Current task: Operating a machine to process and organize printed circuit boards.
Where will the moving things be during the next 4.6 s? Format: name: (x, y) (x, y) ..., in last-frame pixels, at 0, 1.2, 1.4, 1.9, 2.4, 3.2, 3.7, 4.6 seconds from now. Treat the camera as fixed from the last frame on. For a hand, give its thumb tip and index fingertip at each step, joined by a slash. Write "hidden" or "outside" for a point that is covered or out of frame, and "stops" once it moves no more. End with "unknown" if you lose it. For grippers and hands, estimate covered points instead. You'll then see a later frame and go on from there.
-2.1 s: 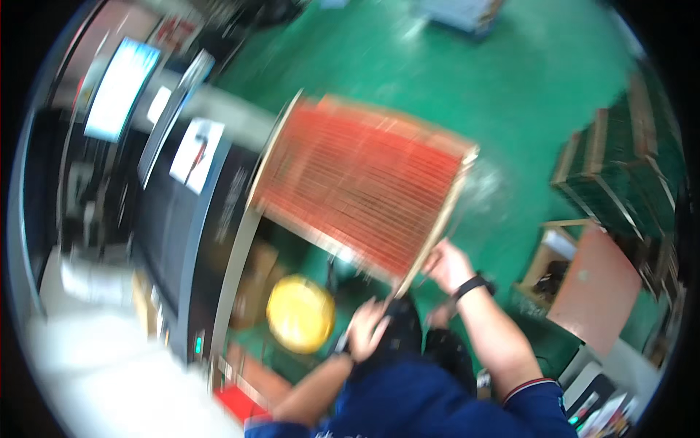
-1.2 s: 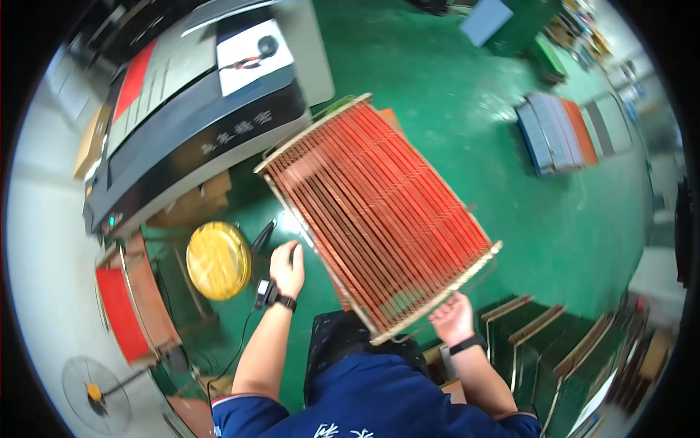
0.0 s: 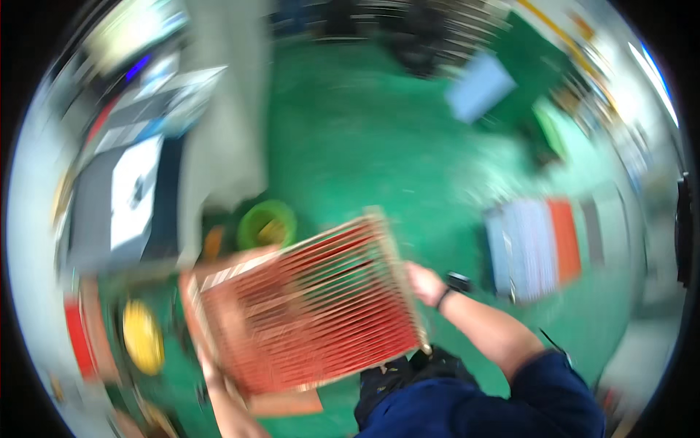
metal rack full of red circuit boards: (306, 312) (585, 237) (583, 243) (579, 245) (574, 232) hidden hidden hidden
left hand: (205, 337)/(217, 330) (578, 173)/(569, 173) (579, 178)/(570, 178) (573, 183)/(561, 173) (572, 184)/(570, 185) (505, 377)/(505, 373) (468, 376)/(467, 373) outside
right hand: (410, 265)/(400, 269) (596, 295)/(590, 297) (592, 295)/(588, 300) (587, 293)/(585, 301) (471, 332)/(465, 334) (360, 308)/(362, 302) (332, 330)/(331, 326) (236, 373)/(239, 370)

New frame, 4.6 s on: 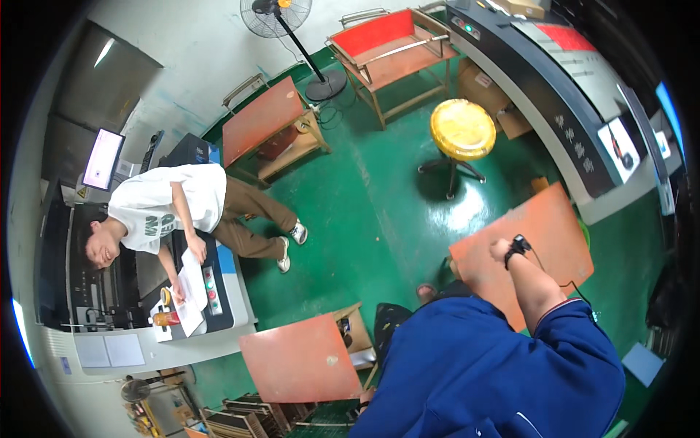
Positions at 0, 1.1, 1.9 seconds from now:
left hand: (382, 387)/(380, 387) (364, 150)/(363, 156) (426, 216)/(431, 221)
right hand: (491, 254)/(490, 254) (455, 142)/(457, 145) (413, 58)/(418, 60)

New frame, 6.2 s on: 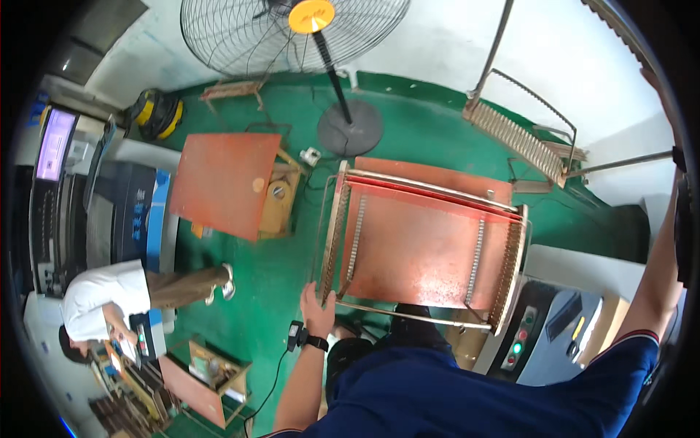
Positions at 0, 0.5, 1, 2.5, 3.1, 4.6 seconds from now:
metal rack with a few red circuit boards: (421, 246) (409, 248) (412, 248) (264, 322) outside outside
empty slotted metal rack: hidden (448, 122) (445, 150) hidden hidden hidden
left hand: (332, 295)/(313, 282) (343, 304)/(325, 291) (344, 312)/(323, 298) (233, 376)/(251, 370) outside outside

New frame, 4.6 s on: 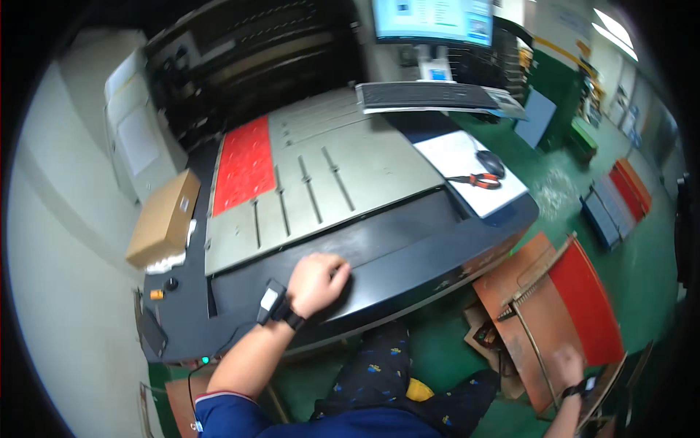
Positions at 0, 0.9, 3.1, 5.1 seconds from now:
left hand: (348, 269)/(344, 268) (278, 220)/(281, 224) (240, 225)/(242, 231) (460, 377)/(459, 369)
right hand: (558, 356)/(560, 353) (290, 167)/(297, 158) (270, 176)/(284, 167) outside

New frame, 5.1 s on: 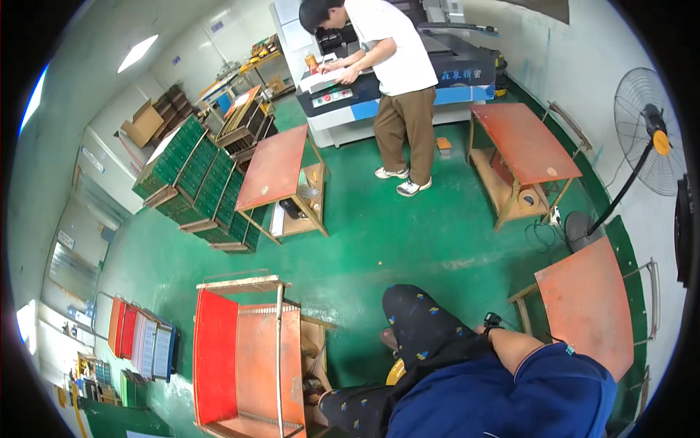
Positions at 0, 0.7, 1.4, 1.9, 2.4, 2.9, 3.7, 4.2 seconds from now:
left hand: outside outside (386, 435)/(384, 437) outside/(383, 435) outside/(369, 434) outside (381, 435)/(374, 434) outside
right hand: (478, 333)/(481, 331) (447, 297)/(442, 292) (403, 360)/(409, 356) (404, 358)/(408, 355) (401, 368)/(397, 365) (409, 357)/(407, 353) (408, 342)/(406, 342) (407, 348)/(405, 345)

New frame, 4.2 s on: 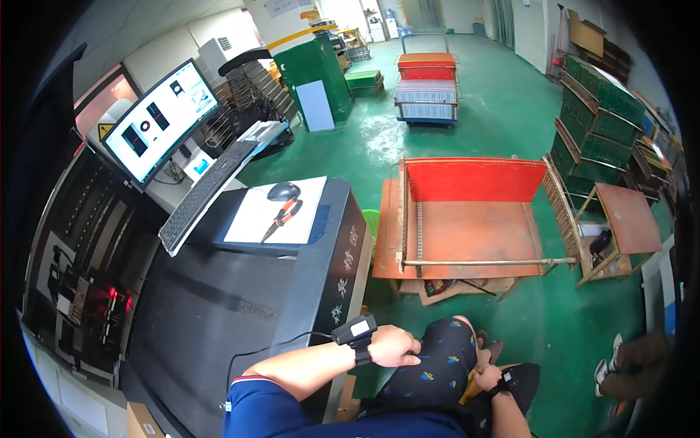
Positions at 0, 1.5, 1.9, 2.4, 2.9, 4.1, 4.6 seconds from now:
left hand: (419, 363)/(416, 354) (399, 350)/(398, 342) (408, 347)/(408, 338) (418, 366)/(417, 357) (414, 367)/(413, 357) (421, 365)/(417, 356) (398, 358)/(398, 350)

